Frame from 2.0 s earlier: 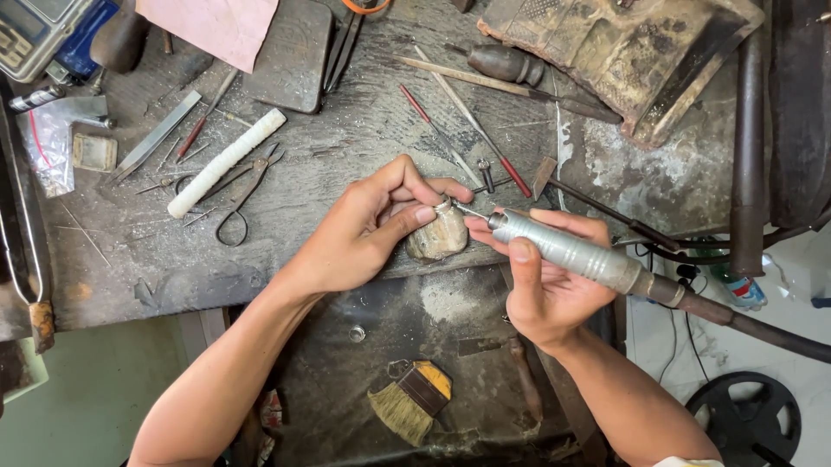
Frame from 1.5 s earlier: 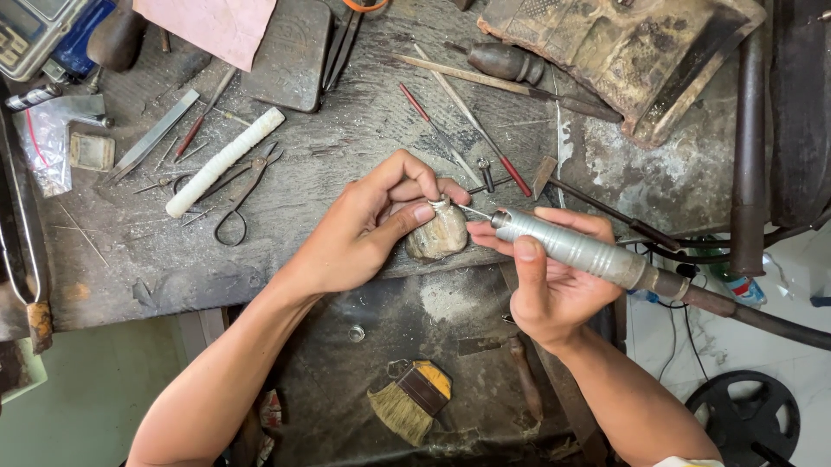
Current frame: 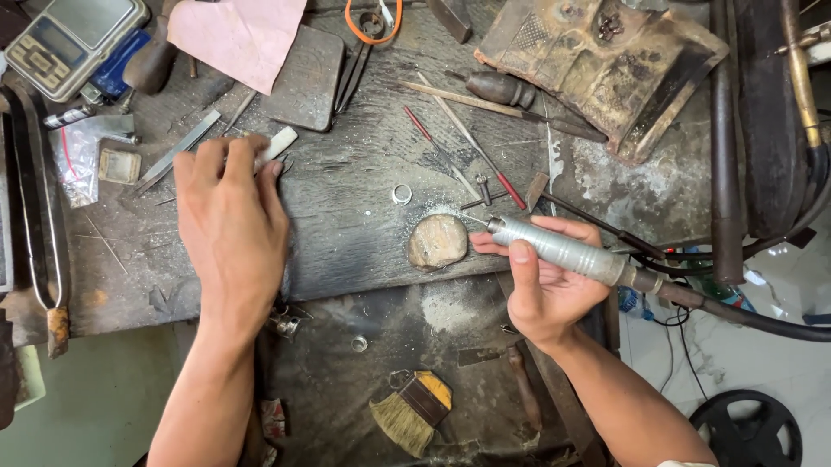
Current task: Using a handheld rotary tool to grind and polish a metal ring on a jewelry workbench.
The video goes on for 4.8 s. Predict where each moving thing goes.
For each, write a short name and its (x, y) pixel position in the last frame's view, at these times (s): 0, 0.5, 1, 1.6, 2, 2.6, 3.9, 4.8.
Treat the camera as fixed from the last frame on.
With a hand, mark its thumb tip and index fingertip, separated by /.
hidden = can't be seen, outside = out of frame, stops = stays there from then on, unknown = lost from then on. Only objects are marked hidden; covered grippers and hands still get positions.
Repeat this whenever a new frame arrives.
silver rotary tool handpiece: (561, 249) (556, 266) (549, 275) (566, 257) (561, 246) (556, 240) stops
silver ring: (403, 193) (403, 193) (403, 193) (403, 193) (442, 210) (447, 215) stops
white wax stick: (261, 157) (379, 218) (413, 259) (289, 191) stops
left hand: (264, 159)/(261, 146) (374, 224)/(384, 197) (418, 247)/(435, 236) (401, 214)/(404, 174) (437, 216)/(443, 195) (436, 216)/(431, 221) (435, 217)/(419, 223) (435, 217)/(424, 225)
right hand: (512, 242)/(533, 222) (506, 263)/(534, 240) (497, 271)/(520, 247) (519, 251)/(554, 228) (516, 241)/(546, 223) (511, 236)/(528, 216) (484, 232)/(502, 211) (484, 237)/(501, 212)

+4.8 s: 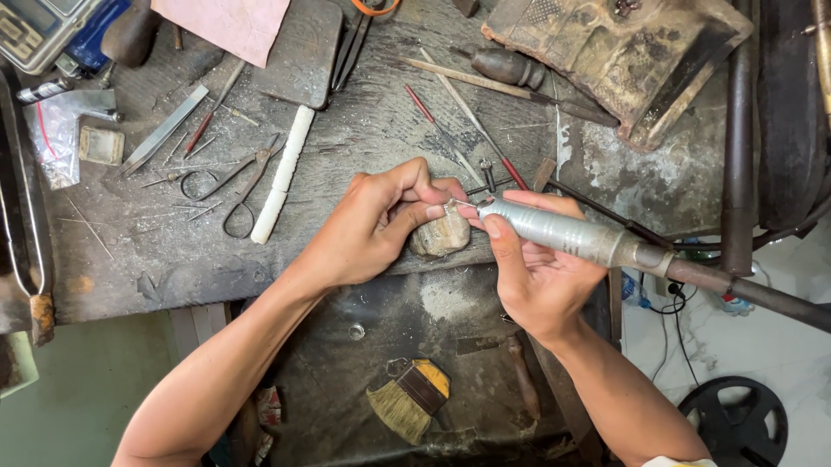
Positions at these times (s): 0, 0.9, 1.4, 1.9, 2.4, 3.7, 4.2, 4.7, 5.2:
right hand: (489, 225)/(507, 199) (505, 221)/(519, 199) (506, 222)/(519, 200) (507, 222)/(520, 200) (505, 221)/(519, 200) (495, 218)/(513, 198) (486, 219)/(504, 196) stops

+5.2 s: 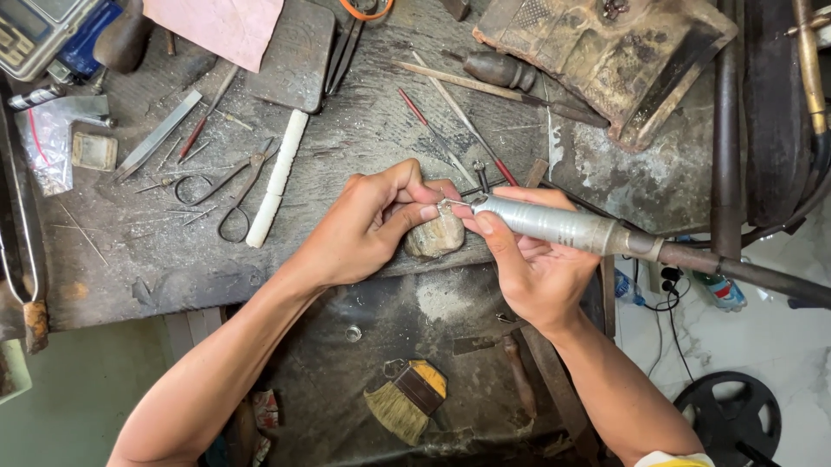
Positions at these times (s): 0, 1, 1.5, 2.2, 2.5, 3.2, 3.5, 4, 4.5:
silver rotary tool handpiece: (549, 224) (549, 228) (547, 229) (565, 240) (580, 248) (578, 241) (570, 240) (569, 236) (569, 233)
left hand: (436, 204)/(419, 212) (432, 204)/(424, 213) (437, 203)/(414, 212) (434, 205)/(432, 208) (439, 211)/(427, 201) (439, 226)/(433, 212) (442, 231)/(440, 220) (440, 227)/(438, 196) (446, 232)/(434, 201)
right hand: (481, 216)/(494, 198) (483, 224)/(503, 203) (478, 224)/(493, 200) (498, 230)/(519, 202) (526, 239)/(536, 211) (531, 234)/(538, 215) (523, 235)/(529, 215) stops

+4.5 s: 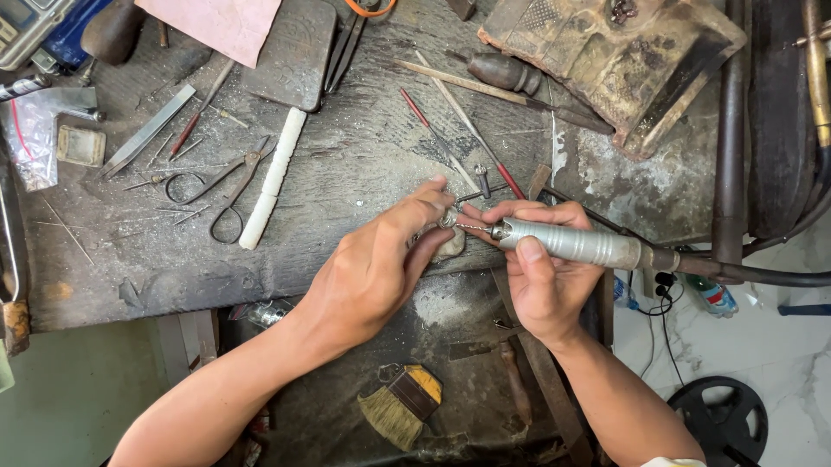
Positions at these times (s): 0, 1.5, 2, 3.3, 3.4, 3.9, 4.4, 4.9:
silver rotary tool handpiece: (573, 244) (564, 244) (563, 242) (555, 240) (555, 240) (556, 239) (566, 248) (563, 242)
left hand: (447, 240)/(436, 209) (432, 214)/(440, 211) (437, 214)/(428, 218) (435, 215)/(414, 217) (433, 214)/(411, 217) (432, 214)/(421, 219) stops
right hand: (521, 243)/(531, 221) (505, 238)/(520, 215) (503, 232)/(517, 214) (487, 230)/(504, 210) (487, 230)/(503, 210) (489, 230)/(504, 210) (502, 238)/(517, 216) (500, 233)/(515, 212)

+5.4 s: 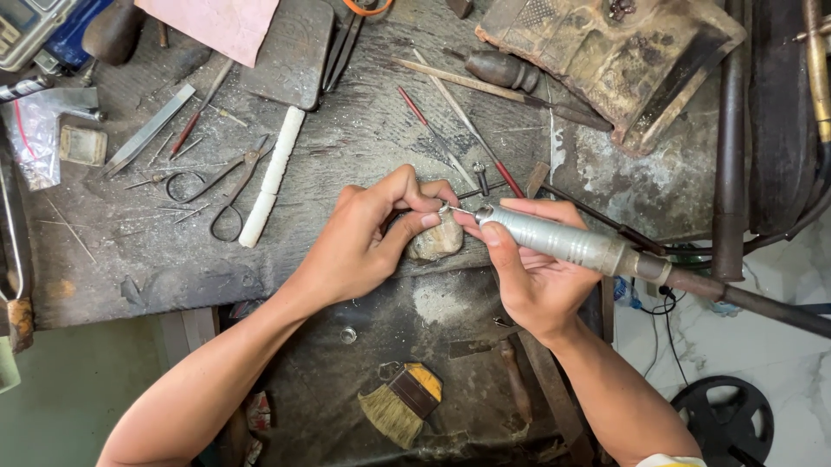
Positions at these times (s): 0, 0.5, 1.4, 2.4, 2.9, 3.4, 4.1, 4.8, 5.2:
silver rotary tool handpiece: (556, 239) (552, 236) (564, 245) (577, 228) (569, 219) (567, 218) (568, 217) (564, 214) (562, 214)
left hand: (435, 211)/(413, 217) (428, 214)/(418, 219) (430, 213)/(424, 217) (445, 228)/(432, 218) (440, 225)/(436, 226) (443, 226)/(434, 210) (427, 205)/(427, 192) (435, 222)/(433, 198) (434, 221)/(420, 214)
right hand: (490, 231)/(507, 208) (482, 230)/(496, 206) (499, 235)/(518, 208) (536, 227)/(532, 206) (534, 218)/(523, 202) (533, 218)/(522, 200) (531, 217)/(520, 198) stops

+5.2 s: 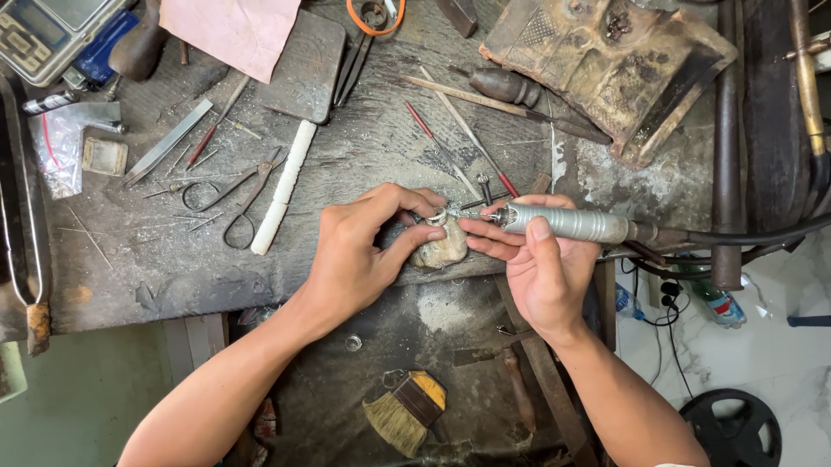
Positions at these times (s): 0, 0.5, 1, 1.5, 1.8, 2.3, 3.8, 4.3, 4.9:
silver ring: (436, 218) (428, 218) (386, 228) (368, 235) stops
left hand: (441, 230)/(428, 223) (441, 231)/(433, 210) (400, 245)/(387, 223) (425, 348)/(424, 352) (418, 348)/(462, 324) (414, 351)/(470, 323) (420, 340)/(452, 314) (429, 346)/(448, 324) (434, 354)/(457, 332)

